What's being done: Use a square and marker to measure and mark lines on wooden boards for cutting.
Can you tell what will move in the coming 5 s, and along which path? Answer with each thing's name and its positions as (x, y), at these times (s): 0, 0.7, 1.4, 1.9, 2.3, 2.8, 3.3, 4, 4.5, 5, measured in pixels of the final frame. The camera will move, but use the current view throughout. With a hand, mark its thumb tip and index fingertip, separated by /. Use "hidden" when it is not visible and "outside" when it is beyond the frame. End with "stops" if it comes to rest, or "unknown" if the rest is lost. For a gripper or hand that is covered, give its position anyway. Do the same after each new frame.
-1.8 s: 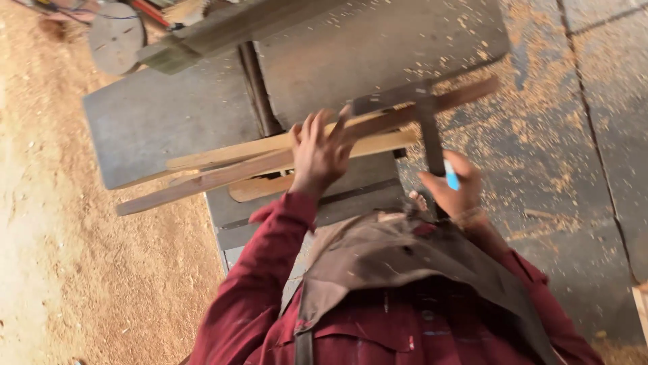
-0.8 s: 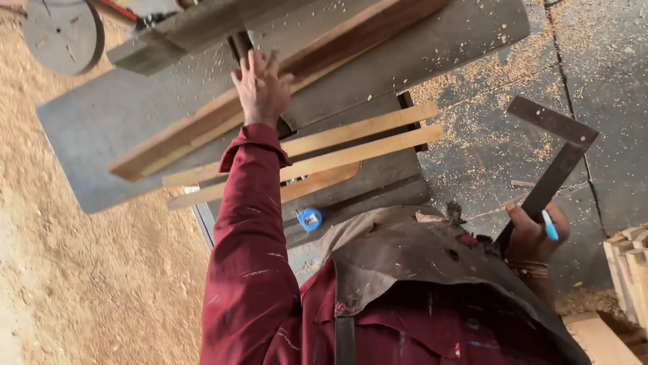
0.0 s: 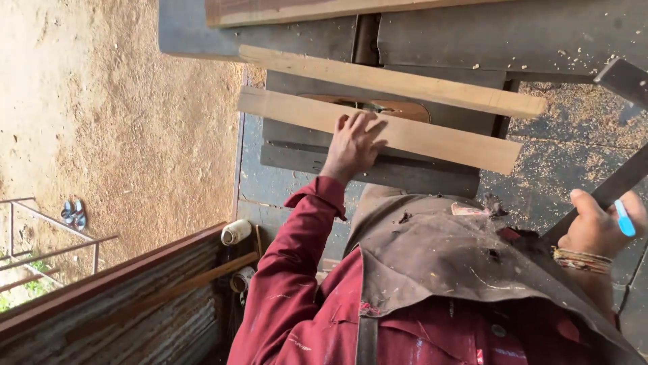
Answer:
pale wooden board: (377, 130) (382, 107) (419, 44) (415, 53) (407, 90) (382, 88) (377, 77) stops
pale wooden board: (390, 82) (390, 82) (404, 71) (408, 72) (400, 105) hidden hidden hidden hidden hidden
dark metal try square: (630, 172) outside outside outside (609, 151) (523, 112) (507, 103) (504, 106) (506, 104) (492, 105)
blue and white pen: (624, 218) (647, 240) (637, 255) (639, 255) (589, 205) (526, 153) (572, 135) (562, 108) (562, 98) (568, 135)
left hand: (385, 145)/(385, 123) (377, 131)/(389, 91) (412, 71)/(429, 21) (403, 82)/(428, 24) (430, 117)/(452, 55) (491, 72)/(504, 38) (483, 58)/(498, 29) (482, 59)/(493, 33) (482, 58)/(491, 32) (487, 61)/(467, 36)
right hand: (575, 197)/(593, 204) (605, 210)/(617, 215) (601, 223)/(611, 230) (604, 220)/(614, 229) (553, 185)/(564, 190) (501, 145)/(517, 132) (574, 119)/(557, 109) (553, 95)/(555, 76) (556, 85)/(549, 73) (553, 123)/(539, 122)

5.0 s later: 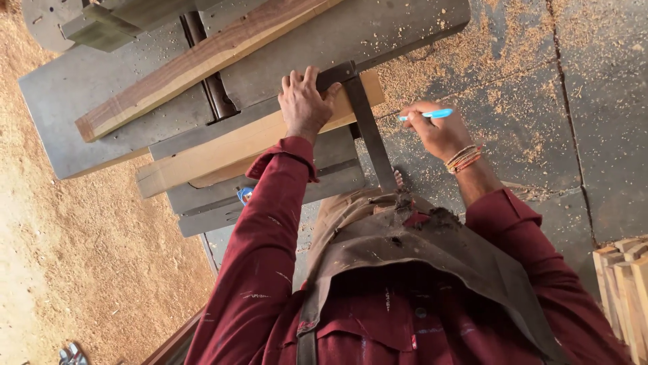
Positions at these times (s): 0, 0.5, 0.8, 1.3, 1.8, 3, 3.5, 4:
blue and white pen: (426, 116) (416, 111) (399, 96) (376, 85) (380, 85) (395, 106) (405, 103) (374, 97)
left hand: (340, 86)/(315, 73) (337, 83)/(317, 70) (335, 83)/(316, 69) (335, 84)/(316, 70) (335, 84)/(316, 71) (326, 98)/(320, 71) stops
right hand: (410, 112)/(402, 114) (398, 107)/(392, 104) (386, 95)/(382, 80) (366, 85)/(364, 68) (368, 86)/(365, 69) (388, 108)/(386, 87) (393, 101)/(393, 82) (363, 98)/(362, 82)

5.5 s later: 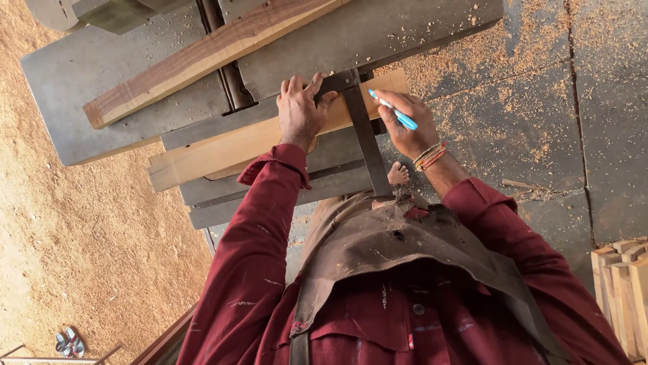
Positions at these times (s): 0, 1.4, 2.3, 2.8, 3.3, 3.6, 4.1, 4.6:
pale wooden board: (277, 133) (303, 152) (281, 127) (282, 124) (275, 126) stops
dark metal try square: (361, 120) (373, 117) (376, 118) (401, 117) (396, 117) stops
blue and white pen: (394, 111) (413, 77) (414, 82) (427, 85) (462, 76) (445, 78) (427, 89) (413, 112)
left hand: (337, 94)/(322, 74) (341, 98)/(323, 77) (349, 90)/(337, 65) (371, 87)/(367, 60) (370, 88)/(361, 63) stops
right hand: (381, 106)/(377, 91) (407, 79)/(398, 79) (401, 92)/(401, 72) (406, 96)/(414, 69) (448, 62)/(448, 52) (435, 66)/(428, 54) (414, 80)/(409, 68) (398, 110)/(403, 98)

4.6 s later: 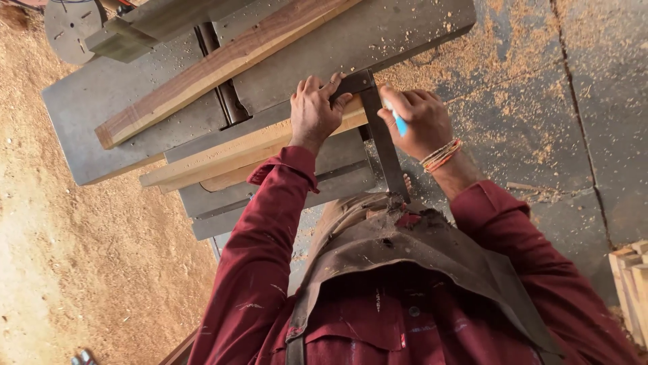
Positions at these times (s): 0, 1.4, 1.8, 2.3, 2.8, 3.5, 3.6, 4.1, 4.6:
pale wooden board: (271, 139) (271, 139) (271, 139) (275, 140) (194, 99) (273, 146) (280, 149) (306, 158) (320, 166)
dark metal try square: (379, 124) (357, 132) (357, 133) (399, 105) (560, 100) (535, 123) (528, 128) (485, 135) (411, 151)
blue and white pen: (396, 117) (369, 111) (391, 132) (412, 143) (542, 143) (515, 172) (509, 175) (484, 182) (433, 186)
left hand: (352, 97)/(341, 74) (330, 104)/(320, 83) (329, 106)/(320, 84) (301, 141)/(285, 118) (143, 73)/(142, 77) (221, 159)/(232, 155) (229, 163)/(239, 160) (313, 172)/(308, 183) (381, 138)/(375, 109)
right hand: (381, 116)/(385, 103) (357, 108)/(356, 92) (374, 130)/(376, 118) (391, 129)/(388, 137) (531, 113)/(534, 114) (503, 149)/(504, 150) (497, 151)/(498, 152) (466, 162)/(466, 167) (412, 182)/(415, 180)

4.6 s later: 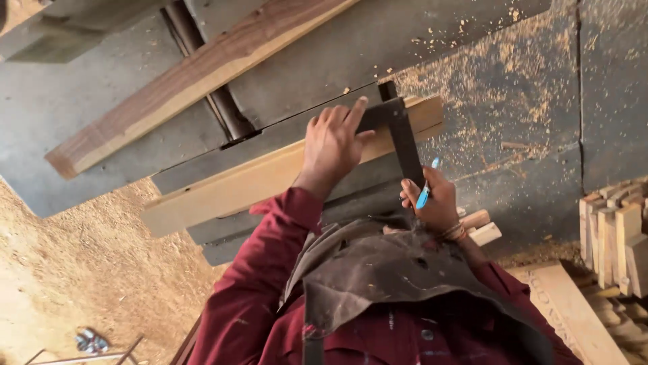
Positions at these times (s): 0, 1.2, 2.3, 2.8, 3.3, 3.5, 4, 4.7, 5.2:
dark metal try square: (405, 147) (412, 124) (417, 131) (418, 133) (416, 132) (415, 132) (403, 137) stops
blue and white pen: (427, 185) (441, 149) (466, 134) (475, 149) (459, 144) (462, 149) (442, 130) (420, 150) (437, 133)
left hand: (370, 133)/(363, 98) (380, 123)/(388, 88) (378, 124)/(388, 90) (379, 124)/(386, 90) (379, 123)/(385, 90) (378, 124)/(385, 91) (372, 131)/(370, 98) stops
right hand: (404, 180)/(407, 176) (402, 144)/(420, 129) (474, 140)/(453, 115) (471, 154)/(450, 141) (447, 133)/(440, 125) (452, 141)/(442, 133) (420, 128)/(430, 110) (394, 147)/(407, 135) (425, 128)/(427, 110)

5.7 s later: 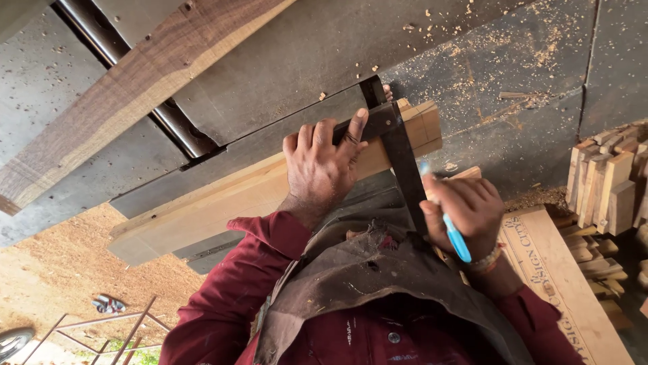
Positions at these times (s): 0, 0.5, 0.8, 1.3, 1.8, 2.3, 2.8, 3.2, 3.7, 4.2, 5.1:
pale wooden board: (277, 190) (282, 187) (283, 184) (283, 184) (283, 184) (283, 184) (283, 184) (283, 184) (283, 184) (283, 184) (268, 179)
dark metal try square: (402, 158) (382, 159) (378, 157) (373, 158) (375, 159) (376, 164) (369, 166) (371, 160) (369, 162) (374, 172) (375, 166)
blue and white pen: (446, 213) (409, 179) (399, 176) (394, 178) (395, 182) (412, 187) (395, 182) (392, 179) (391, 180) (460, 177) (477, 114)
left hand: (362, 144)/(364, 110) (349, 151)/(343, 117) (348, 149)/(341, 116) (345, 151)/(339, 118) (346, 152)/(341, 117) (345, 150)/(339, 119) (340, 157)/(333, 125) (341, 155)/(340, 121) (341, 156)/(338, 122) (340, 156)/(338, 123) (349, 159)/(345, 119)
right hand: (420, 195)/(424, 178) (379, 178)/(402, 155) (369, 178)/(387, 156) (364, 180)/(381, 162) (370, 177)/(384, 165) (403, 185)/(401, 153) (376, 178)/(389, 156) (363, 178)/(378, 156) (363, 178)/(380, 157) (422, 168)/(423, 145) (453, 95)/(469, 79)

